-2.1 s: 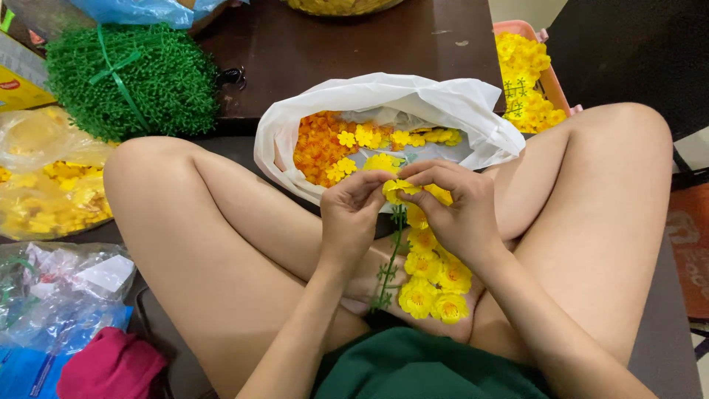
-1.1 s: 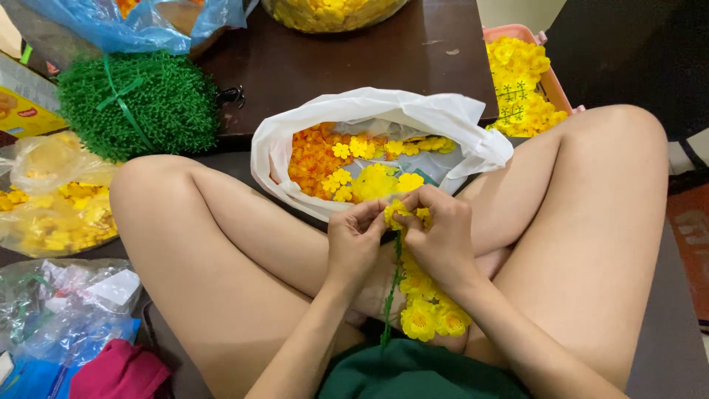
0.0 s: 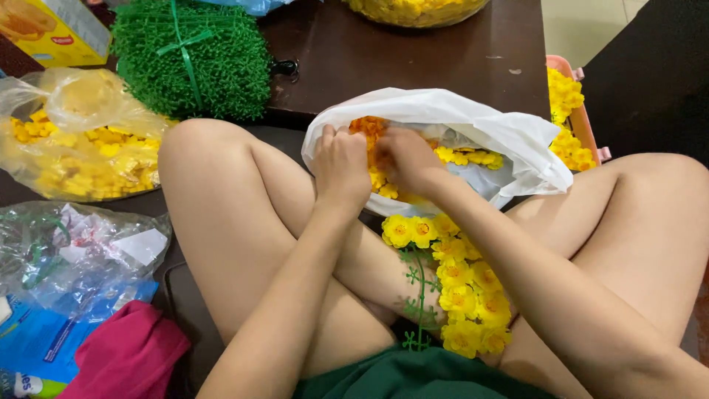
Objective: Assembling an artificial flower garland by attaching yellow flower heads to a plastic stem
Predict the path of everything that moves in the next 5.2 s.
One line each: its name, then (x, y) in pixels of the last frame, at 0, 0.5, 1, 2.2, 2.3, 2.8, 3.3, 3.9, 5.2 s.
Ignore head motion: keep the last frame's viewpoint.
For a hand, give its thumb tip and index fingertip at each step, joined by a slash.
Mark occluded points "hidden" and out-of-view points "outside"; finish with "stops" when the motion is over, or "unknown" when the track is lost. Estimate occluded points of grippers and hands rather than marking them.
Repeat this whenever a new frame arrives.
yellow flower head: hidden hidden hidden (413, 161) (417, 162) (479, 167) (496, 173) (483, 170) (476, 164)
left hand: (352, 158)/(357, 160) (382, 171)/(384, 165) (406, 170)/(418, 161) (416, 148)/(416, 142) (420, 151)/(421, 145) (413, 171)/(412, 166) (432, 183)/(427, 182) (441, 153)/(438, 146) (467, 168)/(468, 155)
right hand: (383, 162)/(381, 161) (439, 147)/(431, 140) (461, 179)/(459, 168) (418, 164)/(421, 168) (426, 165)/(425, 169) (480, 170)/(480, 157) (499, 166)/(503, 155) (475, 174)/(484, 153) (475, 170)/(491, 162)

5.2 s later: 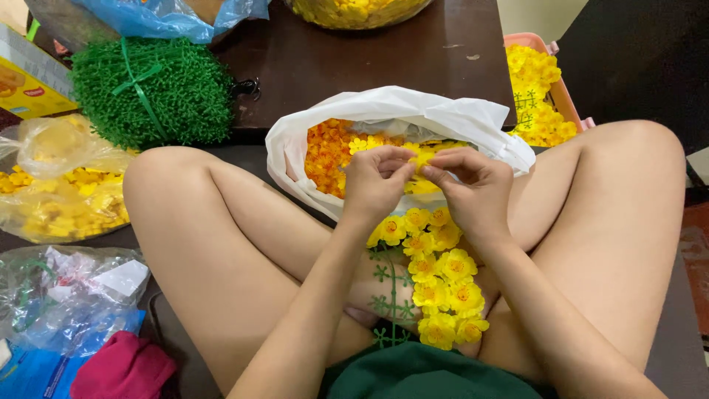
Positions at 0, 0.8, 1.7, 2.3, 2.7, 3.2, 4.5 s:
yellow flower head: (421, 162) (441, 164) (433, 165) (437, 166) (413, 178) (421, 179) (408, 238)
left hand: (414, 166)/(415, 153) (395, 179)/(393, 172) (397, 187)/(408, 163) (398, 164)/(393, 163) (408, 165)/(403, 159) (413, 168)/(413, 162) (395, 221)/(395, 218)
right hand: (419, 168)/(433, 158) (433, 165)/(439, 149) (420, 182)/(438, 159) (428, 168)/(433, 154) (410, 186)/(419, 170) (413, 183)/(425, 167) (406, 247)/(410, 233)

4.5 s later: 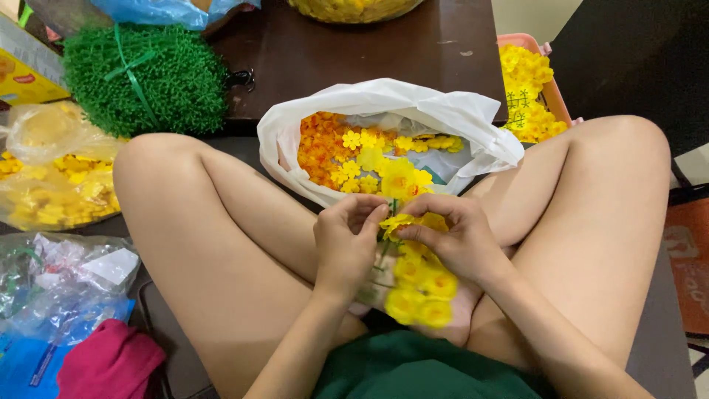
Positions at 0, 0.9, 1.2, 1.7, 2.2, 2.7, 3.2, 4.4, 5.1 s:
green plastic stem with yellow flowers: (414, 250) (411, 245) (410, 245) (407, 245) (414, 250) (420, 255) (402, 245) (397, 241) (407, 249)
yellow flower head: (397, 223) (399, 211) (396, 215) (390, 214) (388, 219) (392, 217) (396, 205) (390, 212) (384, 209)
left hand: (385, 207)/(385, 204) (393, 201)/(394, 189) (384, 204)/(388, 193) (378, 206)/(376, 202) (374, 211)/(374, 207) (375, 223)/(376, 221) (378, 193)/(379, 196) (383, 192)/(380, 188) (381, 202)/(380, 198)
right hand: (395, 231)/(398, 217) (402, 216)/(408, 207) (392, 217)/(399, 210) (379, 219)/(379, 212) (381, 221)/(383, 214) (421, 172)/(424, 168) (400, 202)/(395, 181) (393, 214)/(390, 206) (381, 211)/(382, 205)

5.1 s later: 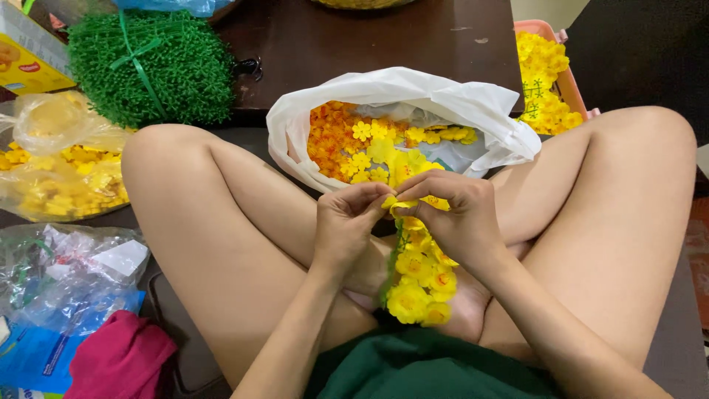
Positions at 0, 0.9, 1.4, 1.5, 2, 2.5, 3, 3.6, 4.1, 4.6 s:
green plastic stem with yellow flowers: (419, 244) (414, 255) (405, 258) stops
yellow flower head: (397, 203) (376, 226) (360, 227) stops
left hand: (395, 196)/(394, 192) (334, 170)/(330, 173) (333, 184)/(328, 186) (332, 185)/(328, 185) (330, 186)/(328, 186) (352, 158)/(352, 154) (368, 140)/(365, 129) (407, 175)/(407, 167) (428, 149)/(429, 149) (432, 155)/(435, 158)
right hand: (396, 206)/(397, 200) (376, 257)/(365, 227) (348, 148)/(341, 137) (347, 149)/(342, 140) (347, 151)/(352, 144) (430, 147)/(428, 140) (467, 137)/(461, 135) (464, 145)/(467, 128) (432, 163)/(442, 153) (433, 165)/(447, 159)

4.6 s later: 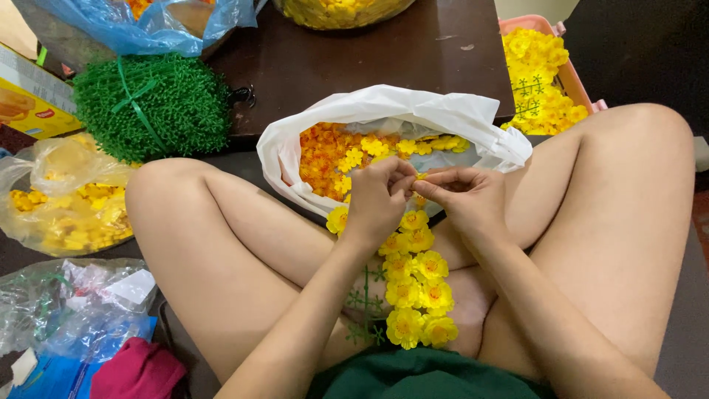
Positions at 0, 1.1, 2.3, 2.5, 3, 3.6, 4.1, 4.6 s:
yellow flower head: (419, 177) (419, 174) (415, 170) (419, 168) (441, 156) (436, 162) (409, 179) (412, 180)
left hand: (410, 174)/(414, 176) (368, 162)/(389, 146) (413, 160)/(411, 156) (414, 162)/(416, 155) (396, 161)/(397, 158) (403, 168)/(409, 168) (398, 170)/(400, 168) (397, 184)/(403, 183)
right hand: (412, 184)/(427, 176) (412, 181)/(425, 160) (409, 181)/(423, 166) (413, 176)/(428, 163) (438, 158)/(446, 146) (430, 168)/(446, 155) (410, 188)/(421, 174) (412, 189)/(427, 176)

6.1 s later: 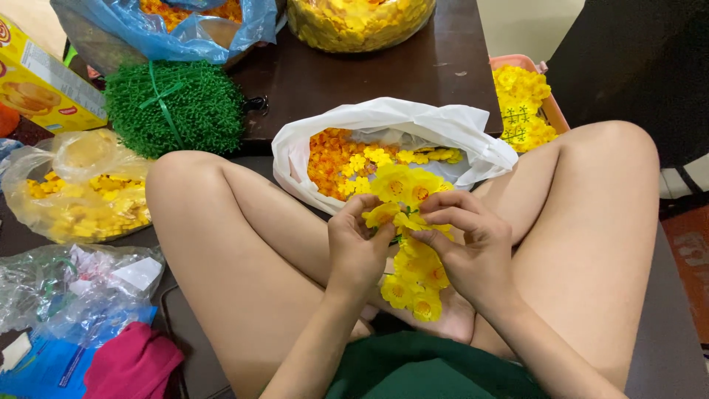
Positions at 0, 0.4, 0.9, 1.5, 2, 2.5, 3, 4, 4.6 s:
green plastic stem with yellow flowers: (412, 242) (414, 243) (415, 244) (431, 286) (405, 277) (403, 267) stops
small yellow petal piece: hidden hidden hidden hidden hidden hidden hidden (356, 166) (367, 154)
left hand: (394, 224)/(387, 201) (402, 224)/(394, 207) (402, 222)/(395, 194) (416, 257)/(413, 274) (359, 254)/(349, 248) (344, 173)/(344, 176) (359, 161)/(360, 165) (358, 162)/(355, 164) (364, 157)/(357, 155)
right hand: (410, 230)/(420, 223) (414, 225)/(423, 219) (412, 224)/(427, 217) (449, 171)/(453, 165) (350, 173)/(359, 171) (388, 164)/(393, 152) (401, 159)/(399, 165) (386, 151)/(387, 159) (371, 170)/(373, 163)

